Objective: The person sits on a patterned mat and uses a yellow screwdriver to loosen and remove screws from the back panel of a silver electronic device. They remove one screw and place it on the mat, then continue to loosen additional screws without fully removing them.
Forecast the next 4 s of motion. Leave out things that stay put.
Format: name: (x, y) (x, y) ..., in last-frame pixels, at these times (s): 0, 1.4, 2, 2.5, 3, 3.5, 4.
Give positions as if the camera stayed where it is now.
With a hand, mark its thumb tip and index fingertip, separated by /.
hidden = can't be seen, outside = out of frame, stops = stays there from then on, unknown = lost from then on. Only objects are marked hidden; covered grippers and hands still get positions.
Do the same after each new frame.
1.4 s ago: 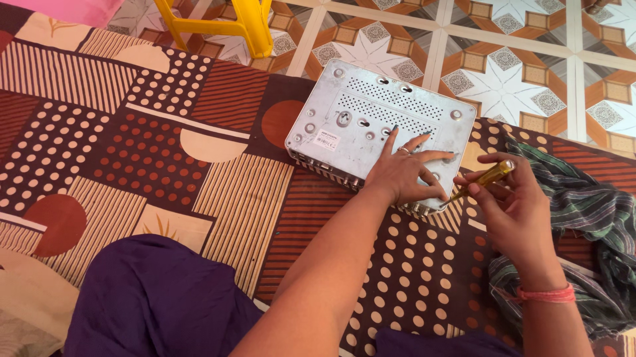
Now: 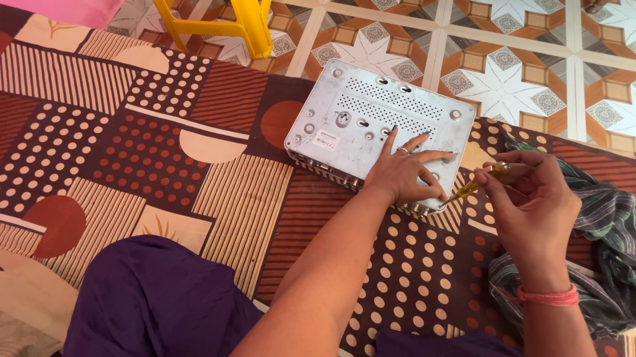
right hand: (485, 173)/(504, 157) (479, 178)/(482, 158) (483, 173)/(488, 163) (487, 172)/(500, 156) stops

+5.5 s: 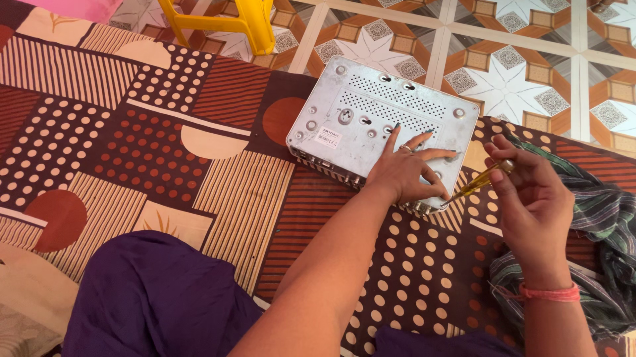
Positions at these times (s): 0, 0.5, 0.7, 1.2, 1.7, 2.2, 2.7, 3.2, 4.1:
right hand: (495, 171)/(499, 153) (501, 173)/(500, 159) (503, 181)/(499, 162) (493, 171)/(497, 160) (497, 167)/(506, 157) (496, 170)/(499, 151) (489, 172)/(496, 157) (489, 172)/(496, 157) (487, 167)/(491, 158)

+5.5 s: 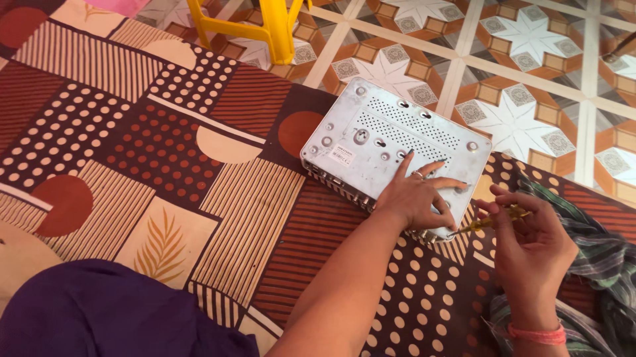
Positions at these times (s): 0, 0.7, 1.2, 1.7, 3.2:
left hand: (454, 231)/(443, 228) (454, 234)/(453, 230) (446, 246)/(457, 233) (448, 247)/(453, 238) (450, 249)/(452, 239)
right hand: (495, 205)/(500, 197) (489, 208)/(496, 196) (490, 210)/(500, 193) (493, 214)/(510, 199) (499, 214)/(512, 189)

